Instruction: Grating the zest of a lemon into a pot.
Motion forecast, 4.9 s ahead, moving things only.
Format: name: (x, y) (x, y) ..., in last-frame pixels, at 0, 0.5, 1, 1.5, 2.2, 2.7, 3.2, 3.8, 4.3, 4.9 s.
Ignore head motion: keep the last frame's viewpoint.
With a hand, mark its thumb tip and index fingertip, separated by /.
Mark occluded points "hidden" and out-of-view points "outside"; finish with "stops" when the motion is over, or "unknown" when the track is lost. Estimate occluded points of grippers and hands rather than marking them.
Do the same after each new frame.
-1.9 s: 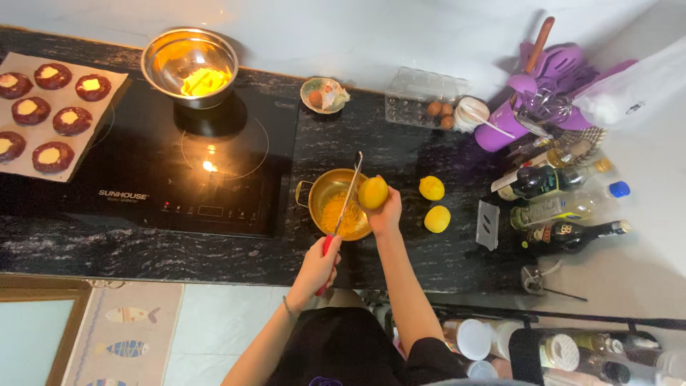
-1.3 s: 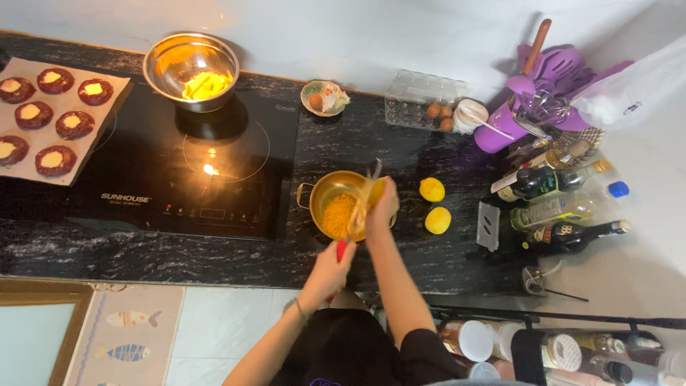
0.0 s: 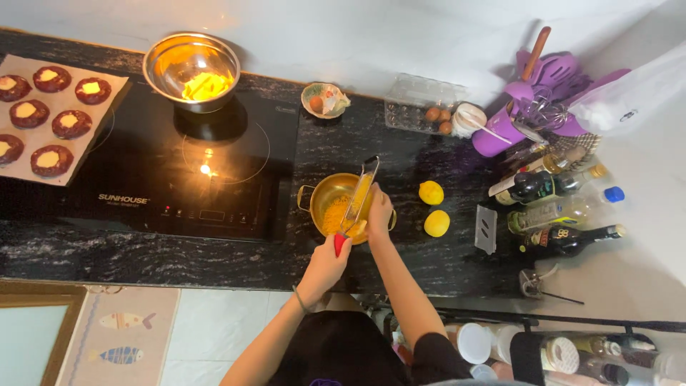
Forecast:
yellow lemon: (368, 202) (378, 194) (370, 196) (374, 190) (370, 192) (383, 191) (376, 194) (370, 199) stops
right hand: (378, 185)/(373, 186) (393, 176)/(376, 177) (384, 182)/(378, 179) (388, 169)/(379, 174) (383, 179)/(373, 174) (395, 176)/(387, 179) (390, 181)/(380, 181) (382, 182)/(381, 181) (369, 185)/(379, 183) (384, 180)/(378, 180)

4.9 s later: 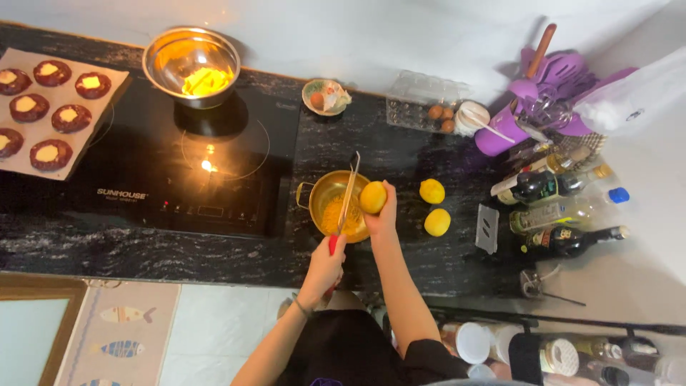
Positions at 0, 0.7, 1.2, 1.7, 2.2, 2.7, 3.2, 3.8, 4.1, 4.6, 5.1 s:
red-handled metal grater: (342, 219) (358, 230) (351, 227) (349, 217) (348, 229) (346, 221) (358, 231) (337, 234) (336, 226) (351, 223) (351, 230)
yellow lemon: (372, 197) (392, 192) (382, 189) (378, 200) (380, 195) (380, 197) (394, 191) (386, 188) (378, 200) (378, 202) (384, 191)
left hand: (344, 238)/(342, 249) (361, 250)/(354, 259) (351, 247)/(348, 260) (351, 235)/(350, 247) (349, 246)/(348, 256) (346, 238)/(345, 249) (359, 252)/(356, 264) (333, 246)/(335, 262) (333, 242)/(334, 256) (352, 241)/(353, 254) (349, 246)/(347, 259)
right hand: (386, 182)/(380, 182) (394, 179)/(404, 179) (384, 174)/(393, 173) (391, 187)/(388, 179) (391, 178)/(386, 181) (396, 185)/(384, 180) (401, 180)/(404, 180) (401, 175)/(394, 174) (392, 186)/(381, 179) (383, 191)/(396, 191) (393, 178)/(402, 184)

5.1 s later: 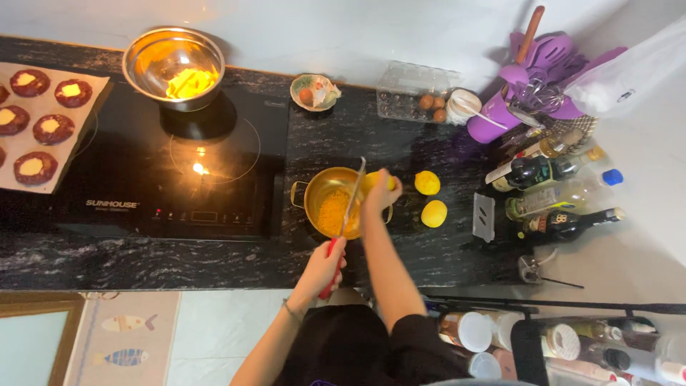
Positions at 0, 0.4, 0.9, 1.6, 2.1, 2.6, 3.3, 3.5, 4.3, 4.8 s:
red-handled metal grater: (344, 224) (340, 223) (337, 223) (338, 226) (335, 219) (339, 222) (336, 223) (337, 220) (334, 223) (324, 221)
yellow lemon: (376, 183) (374, 188) (366, 200) (378, 192) (371, 205) (363, 209) (374, 199) (377, 199) (354, 207) (371, 192)
left hand: (343, 240)/(342, 254) (338, 236)/(340, 252) (336, 236)/(336, 251) (333, 238)/(333, 256) (327, 229)/(332, 248) (337, 235)/(339, 251) (331, 235)/(335, 252) (332, 233)/(335, 249) (334, 233)/(337, 250) (322, 231)/(327, 247)
right hand: (384, 170)/(394, 175) (387, 185)/(391, 173) (357, 201)/(366, 187) (371, 189)/(379, 179) (382, 203)/(369, 194) (355, 214)/(364, 196) (386, 187)/(367, 193) (393, 186)/(371, 191) (344, 207)/(355, 193) (385, 182)/(372, 178)

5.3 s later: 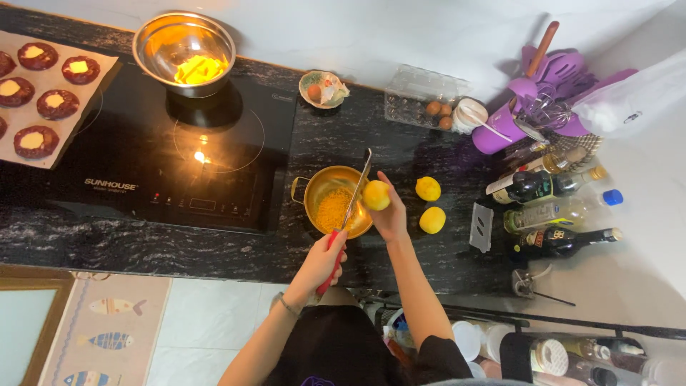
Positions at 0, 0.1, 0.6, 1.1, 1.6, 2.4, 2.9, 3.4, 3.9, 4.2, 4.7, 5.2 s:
yellow lemon: (375, 195) (374, 194) (384, 181) (365, 206) (380, 193) (372, 203) (392, 194) (382, 194) (385, 180) (378, 196) (370, 202) (386, 180)
left hand: (344, 232)/(345, 248) (345, 232)/(344, 247) (347, 236)/(347, 250) (341, 237)/(341, 248) (335, 230)/(337, 244) (347, 234)/(349, 247) (338, 233)/(339, 248) (356, 240)/(352, 251) (339, 244)/(336, 257) (338, 239)/(337, 253) (346, 234)/(344, 246) (359, 246)/(356, 254)
right hand: (390, 186)/(379, 173) (380, 187)/(379, 174) (381, 172)/(391, 167) (357, 201)/(368, 191) (394, 183)/(385, 172) (368, 199)/(387, 192) (408, 185)/(392, 182) (384, 186)/(395, 179) (389, 169)/(397, 164) (395, 183)/(377, 178) (385, 188)/(372, 185) (391, 168)/(395, 166)

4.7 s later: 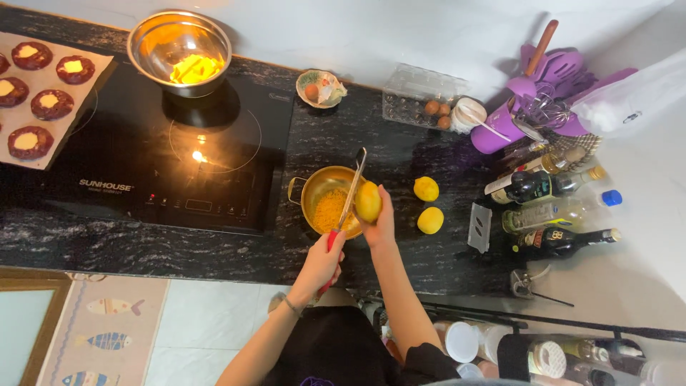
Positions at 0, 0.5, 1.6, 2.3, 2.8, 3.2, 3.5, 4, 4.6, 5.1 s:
red-handled metal grater: (342, 218) (352, 227) (343, 226) (338, 219) (351, 200) stops
yellow lemon: (368, 202) (384, 180) (368, 210) (394, 212) (396, 218) (404, 219) (404, 219) (397, 223) (393, 224) (400, 221)
left hand: (343, 234)/(341, 246) (355, 246)/(353, 255) (346, 239)/(345, 250) (324, 226)/(338, 246) (327, 220)/(316, 221) (298, 197)/(285, 180) (292, 189)/(284, 166) (302, 232)/(308, 209) (323, 273)/(323, 251) (338, 180)/(337, 179)
right hand: (382, 188)/(370, 185) (389, 168)/(393, 166) (370, 200)/(377, 197) (410, 200)/(397, 199) (412, 206)/(398, 204) (420, 207)/(408, 205) (420, 207)/(408, 206) (414, 211)/(400, 210) (409, 213)/(395, 211) (417, 211)/(402, 209)

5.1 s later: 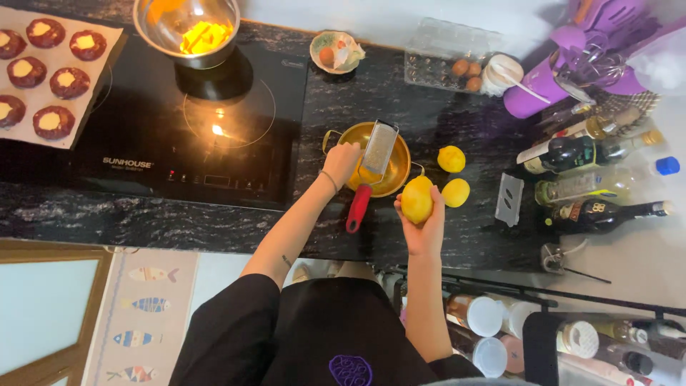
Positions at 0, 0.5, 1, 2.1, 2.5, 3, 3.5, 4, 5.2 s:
yellow lemon: (417, 199) (417, 205) (408, 208) (407, 206) (410, 207) (406, 207) (403, 209) (404, 208) (414, 202)
left hand: (355, 152)/(354, 151) (299, 197)/(294, 173) (318, 250)/(305, 223) (304, 222)/(290, 197) (302, 226)/(288, 201) (292, 237)/(265, 219) (320, 216)/(302, 194) (332, 266)/(335, 235) (342, 143)/(347, 134)
right hand: (437, 188)/(420, 185) (436, 193)/(421, 189) (427, 196)/(411, 194) (426, 194)/(411, 191) (429, 196)/(415, 192) (425, 196)/(411, 192) (421, 197)/(405, 194) (422, 197)/(406, 193) (434, 191)/(416, 187)

